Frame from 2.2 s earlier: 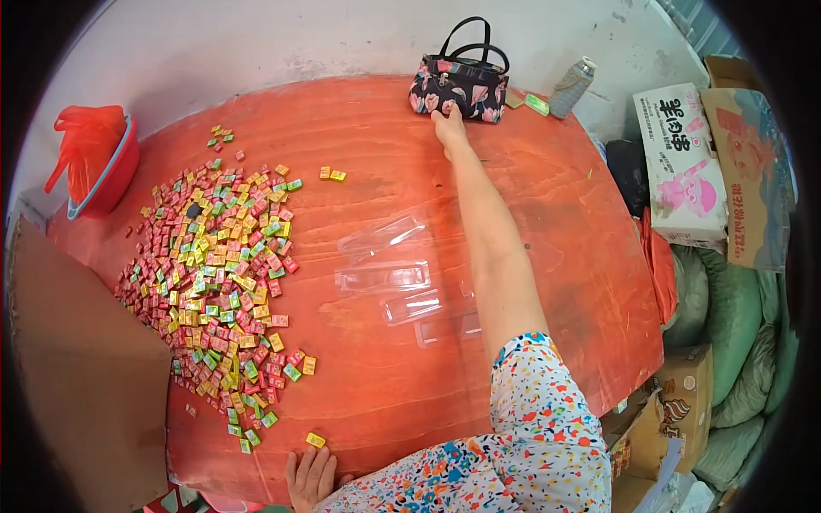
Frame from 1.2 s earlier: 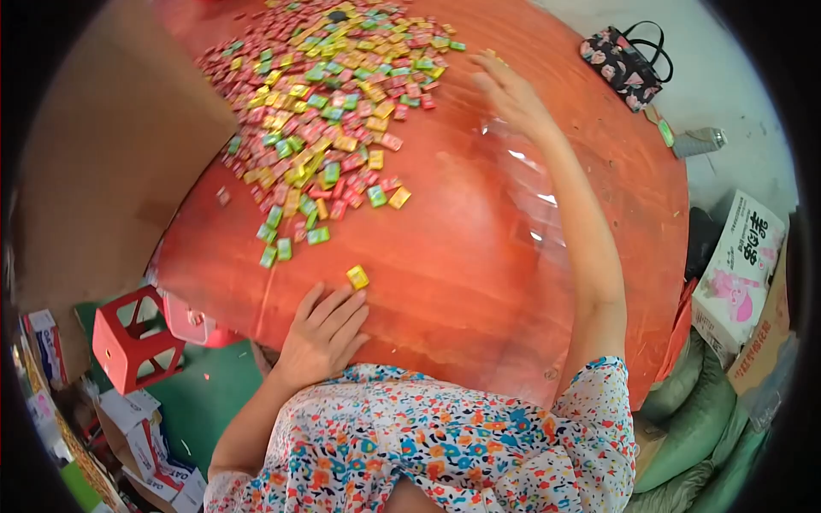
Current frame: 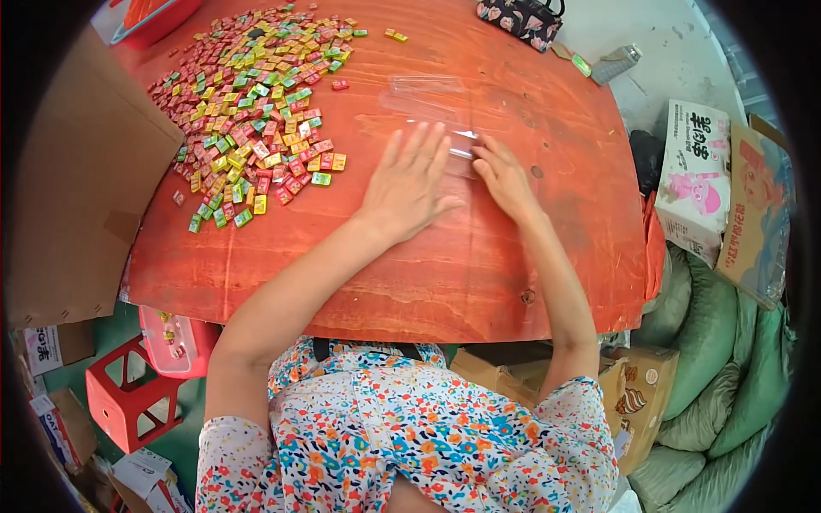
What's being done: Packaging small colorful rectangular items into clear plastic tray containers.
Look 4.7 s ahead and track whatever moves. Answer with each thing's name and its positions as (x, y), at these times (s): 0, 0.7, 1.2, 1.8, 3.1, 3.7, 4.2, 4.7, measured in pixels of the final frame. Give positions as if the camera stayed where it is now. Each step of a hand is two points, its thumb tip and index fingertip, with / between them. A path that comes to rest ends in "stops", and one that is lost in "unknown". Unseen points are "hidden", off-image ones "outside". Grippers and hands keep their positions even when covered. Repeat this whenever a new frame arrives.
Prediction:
clear plastic tray: (452, 164) (429, 209) (406, 225) (347, 251) stops
clear plastic tray: (457, 139) (399, 179) (392, 182) stops
clear plastic tray: (421, 108) (411, 128) (419, 143) stops
clear plastic tray: (426, 85) (426, 85) (419, 102) (420, 122) stops
left hand: (454, 196)/(445, 136) (409, 231)/(419, 189) (414, 265)/(412, 236) (340, 306)/(300, 246) (325, 298)/(302, 278) (330, 292)/(314, 270) (229, 243)/(228, 225) (293, 220)/(267, 211)
right hand: (475, 162)/(476, 148) (442, 143)/(433, 133) (442, 107)/(425, 97) (297, 183)/(293, 144) (342, 252)/(331, 234) (351, 268)/(325, 250) (318, 179)/(302, 164) (322, 188)/(311, 179)

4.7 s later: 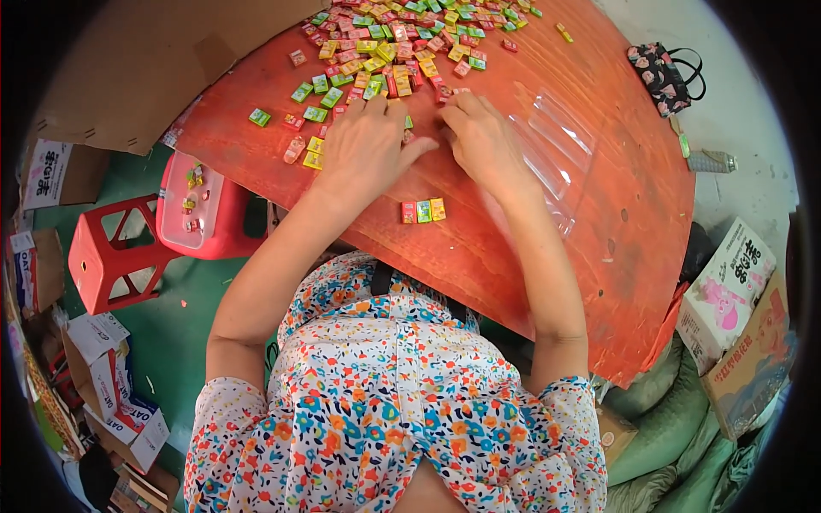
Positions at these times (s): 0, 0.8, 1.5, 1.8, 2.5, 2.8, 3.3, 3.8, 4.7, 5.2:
clear plastic tray: (549, 205) (549, 205) (549, 205) (549, 205) (549, 205) (549, 205) (549, 205) (549, 205) (566, 203) (531, 232)
row of colorful candies: (423, 210) (414, 210) (396, 206) (394, 206) (398, 207) (402, 206) (408, 205) (464, 202) (536, 195) (524, 232)
left hand: (414, 140)/(392, 118) (385, 226)/(394, 196) (370, 231)/(366, 193) (371, 229)/(367, 191) (371, 231)/(359, 193) (373, 235)/(361, 196) (380, 229)/(372, 189) (437, 210)/(440, 187) (492, 231)/(518, 177) (486, 280)/(507, 223)
right hand: (452, 125)/(446, 111) (445, 218)/(434, 187) (426, 158)/(411, 130) (444, 189)/(431, 167) (448, 204)/(435, 172) (463, 98)/(464, 79) (451, 216)/(439, 189) (475, 216)/(480, 190) (530, 229)/(552, 199) (530, 270)/(556, 233)

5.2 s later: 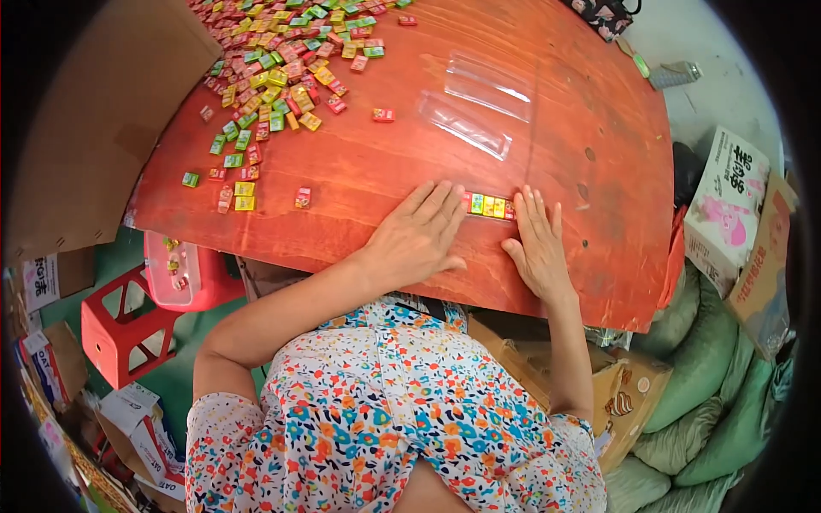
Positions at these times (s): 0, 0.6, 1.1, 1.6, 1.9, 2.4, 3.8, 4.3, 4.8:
clear plastic tray: (481, 205) hidden hidden hidden (498, 209) stops
left hand: (457, 264)/(462, 201) (301, 186)/(250, 140) (317, 238)/(310, 206) (336, 252)/(332, 227) (339, 253)/(340, 234) (314, 232)/(312, 205) (365, 231)/(347, 196) (344, 237)/(330, 202) (342, 236)/(327, 200)
right hand: (504, 242)/(522, 196) (307, 148)/(294, 106) (392, 196)/(372, 165) (419, 305)/(399, 279) (374, 193)/(354, 177) (385, 202)/(376, 183) (399, 202)/(393, 168) (411, 196)/(400, 182) (409, 178)/(403, 155)

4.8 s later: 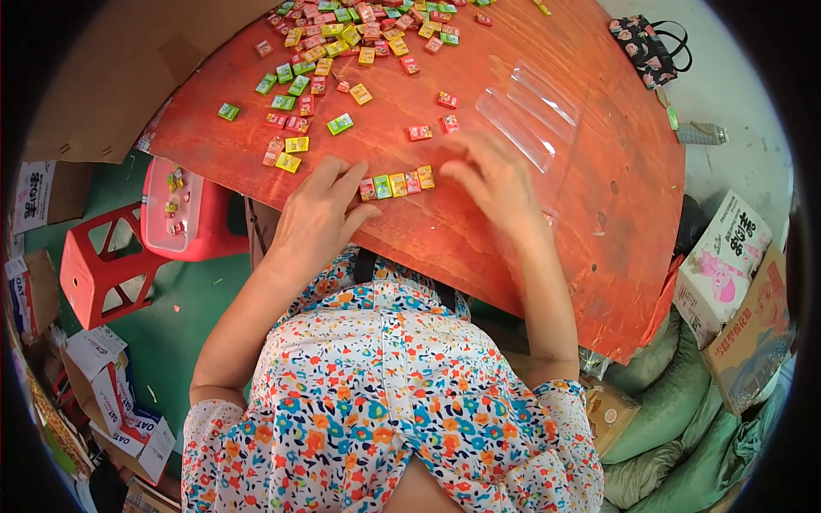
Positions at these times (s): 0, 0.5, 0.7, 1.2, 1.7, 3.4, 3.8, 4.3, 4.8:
row of colorful candies: (398, 185) (401, 186) (401, 186) (403, 184) (395, 186) (521, 130) (528, 128) (525, 128) (513, 120)
left hand: (368, 209)/(361, 169) (363, 212)/(353, 173) (364, 213)/(353, 171) (381, 212)/(372, 171) (356, 217)/(342, 176) (493, 119)/(505, 106) (492, 131)/(508, 113) (484, 139)/(504, 113) (470, 137)/(483, 115)
right hand: (448, 165)/(447, 142) (369, 102)/(359, 83) (412, 130)/(399, 106) (428, 198)/(422, 161) (368, 142)/(355, 112) (522, 149)/(530, 132) (519, 144)/(530, 123) (522, 135)/(526, 120) (507, 130)/(509, 122)

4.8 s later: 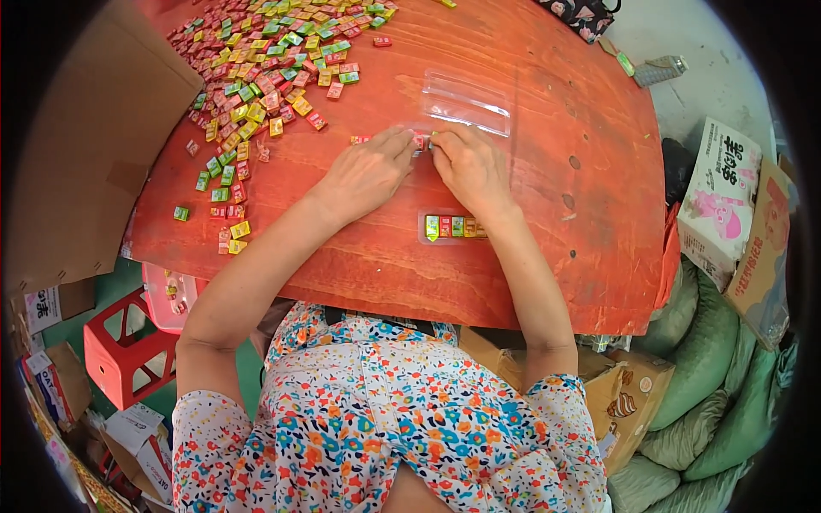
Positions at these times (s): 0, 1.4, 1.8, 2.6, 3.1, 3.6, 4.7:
clear plastic tray: (426, 144) (454, 217) (406, 255) stops
clear plastic tray: (466, 113) (434, 104) (390, 185) stops
clear plastic tray: (468, 90) (443, 84) (422, 134) stops
row of colorful candies: (423, 141) (453, 219) (393, 264) stops
left hand: (401, 165)/(408, 138) (470, 280)/(480, 223) (343, 229)/(332, 183) (249, 209)/(225, 174) (292, 255)/(279, 240) (324, 270)/(302, 254) (329, 266)/(307, 238)
right hand: (437, 145)/(436, 136) (452, 106)/(453, 76) (397, 133)/(393, 95) (343, 206)/(317, 182) (330, 236)/(321, 218) (375, 245)/(365, 223) (370, 206)/(357, 187)

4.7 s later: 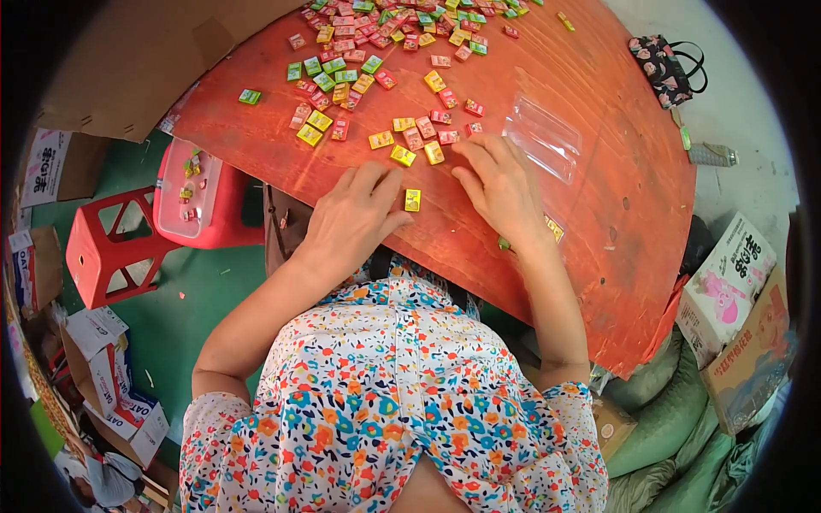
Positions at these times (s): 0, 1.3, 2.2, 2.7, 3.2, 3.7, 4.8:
row of yellow and red candies: (412, 200) (406, 197) (406, 199) (406, 199) (398, 200) (398, 200) (467, 178)
left hand: (401, 211)/(393, 174) (401, 201)/(410, 171) (413, 165)/(405, 136) (415, 144)/(410, 128) (351, 216)/(348, 189) (353, 215)/(353, 189) (447, 184)/(450, 163)
right hand: (461, 169)/(457, 147) (439, 196)/(437, 170) (435, 136)/(428, 109) (478, 136)/(485, 104) (478, 137)/(479, 112) (471, 147)/(466, 125) (483, 196)/(490, 171)

